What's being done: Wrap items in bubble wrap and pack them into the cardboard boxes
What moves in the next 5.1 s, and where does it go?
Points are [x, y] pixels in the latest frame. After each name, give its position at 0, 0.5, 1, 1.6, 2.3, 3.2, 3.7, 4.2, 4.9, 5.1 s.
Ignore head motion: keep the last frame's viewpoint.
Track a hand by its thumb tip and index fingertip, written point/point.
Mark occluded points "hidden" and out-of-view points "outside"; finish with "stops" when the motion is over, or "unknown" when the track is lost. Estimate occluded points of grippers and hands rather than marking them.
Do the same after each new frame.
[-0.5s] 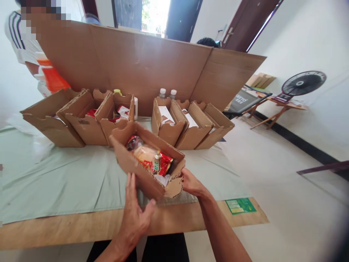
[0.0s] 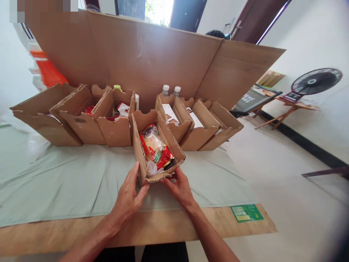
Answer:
cardboard box with clear and red snack packets: [155, 148] [147, 122] [144, 112] stops
cardboard box with maroon and white pouch: [117, 119] [117, 119] [117, 119] [116, 120] [152, 150] stops
bubble wrap sheet: hidden hidden hidden [1, 121] [1, 121] [1, 121] [6, 120] [4, 114] outside [41, 193]
left hand: [145, 184]/[142, 166] [138, 144]/[137, 152] [126, 210]/[133, 205] [118, 217]/[124, 213] [103, 193]/[90, 173] [104, 190]/[108, 177] [28, 126]/[19, 126] [23, 107]/[17, 105] [9, 159]/outside [95, 199]/[92, 204]
right hand: [159, 177]/[164, 168] [160, 165]/[158, 163] [139, 145]/[135, 133] [122, 127]/[119, 124] [190, 185]/[189, 161] [174, 179]/[178, 169] [173, 181]/[174, 175] [174, 181]/[175, 175] [161, 197]/[161, 187] [148, 211]/[149, 188]

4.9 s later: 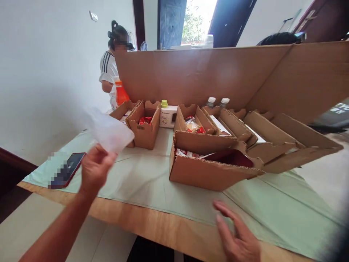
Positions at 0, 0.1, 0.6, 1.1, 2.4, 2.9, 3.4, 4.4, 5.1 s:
bubble wrap sheet: [108, 131] [159, 176] [190, 217] [216, 213] [191, 204] [195, 201] [198, 207] [221, 254] outside
left hand: [115, 152]/[108, 153] [156, 195]/[154, 199] [150, 197]/[150, 187] [143, 208]/[143, 204] unknown
right hand: [215, 213]/[213, 202] [204, 223]/[200, 200] [206, 218]/[211, 199] [229, 224]/[225, 214] [223, 213]/[223, 206] [188, 235]/[187, 208] [234, 222]/[226, 204] outside/[217, 254] outside

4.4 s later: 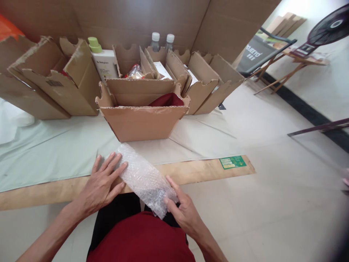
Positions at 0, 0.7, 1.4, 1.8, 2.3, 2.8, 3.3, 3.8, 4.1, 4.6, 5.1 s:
bubble wrap sheet: [146, 180] [134, 195] [129, 175] [129, 175] [131, 174] [116, 198] [92, 177] [91, 161] [92, 158] [96, 159] [99, 158]
left hand: [121, 180]/[127, 164] [115, 223]/[130, 213] [119, 194]/[120, 190] [118, 186]/[116, 177] [116, 201]/[121, 190] [92, 224]/[100, 223] [79, 198]/[84, 198] [76, 171]/[77, 178] [85, 166]/[79, 174] [79, 173]/[81, 159] [82, 180]/[93, 172]
right hand: [166, 199]/[162, 179] [146, 250]/[139, 230] [139, 187]/[136, 168] [138, 196]/[136, 181] [150, 163]/[148, 156] [121, 148]/[121, 151] [85, 154]/[80, 148] [93, 158]/[85, 145] [99, 149]/[92, 148] [98, 182]/[96, 166] [101, 178]/[99, 174]

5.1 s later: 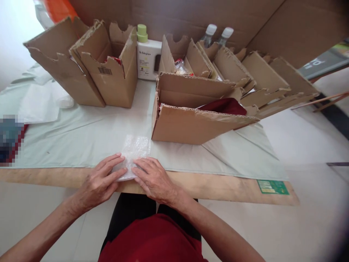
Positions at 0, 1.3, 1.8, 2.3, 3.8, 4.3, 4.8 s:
cardboard box with maroon and white pouch: [199, 111] [199, 111] [199, 111] [199, 111] [199, 111] [203, 115] [188, 126]
bubble wrap sheet: [134, 156] [137, 178] [159, 189] [208, 196] [150, 65] stops
left hand: [115, 175]/[128, 170] [136, 176]/[137, 170] [163, 190]/[158, 180] unknown
right hand: [135, 178]/[132, 172] [147, 181]/[144, 183] [174, 183]/[167, 184] [215, 195]/[210, 196] [275, 112]/[270, 108] [240, 125]/[227, 110] unknown

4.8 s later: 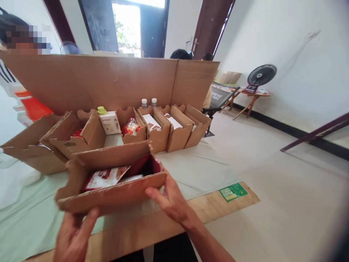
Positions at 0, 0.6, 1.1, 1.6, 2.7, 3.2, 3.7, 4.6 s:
cardboard box with maroon and white pouch: [128, 168] [104, 189] [104, 180] [109, 166] [105, 137] [103, 136] [103, 136] [104, 133]
cardboard box with red snack bags: [76, 134] [76, 134] [76, 134] [76, 134] [76, 134] [76, 134] [76, 134] [60, 151]

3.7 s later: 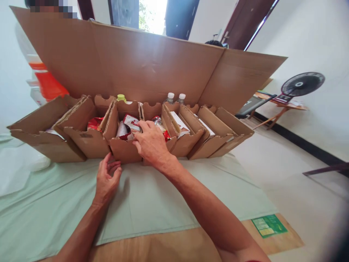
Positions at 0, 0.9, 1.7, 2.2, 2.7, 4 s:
cardboard box with red snack bags: [90, 129] [57, 148] [103, 194] [170, 172] [171, 160] [168, 163]
bubble wrap sheet: [15, 170] [15, 170] [15, 170] [15, 170] [15, 170] outside
left hand: [121, 166]/[111, 154] [39, 185]/[20, 179] [79, 223]/[74, 204] [145, 201]/[139, 186] [140, 204]/[133, 183] [29, 144]/[23, 144]
right hand: [133, 140]/[135, 139] [70, 158]/[74, 157] [143, 244]/[154, 201] [192, 186]/[190, 179] [182, 187]/[184, 178] [184, 191]/[181, 186]

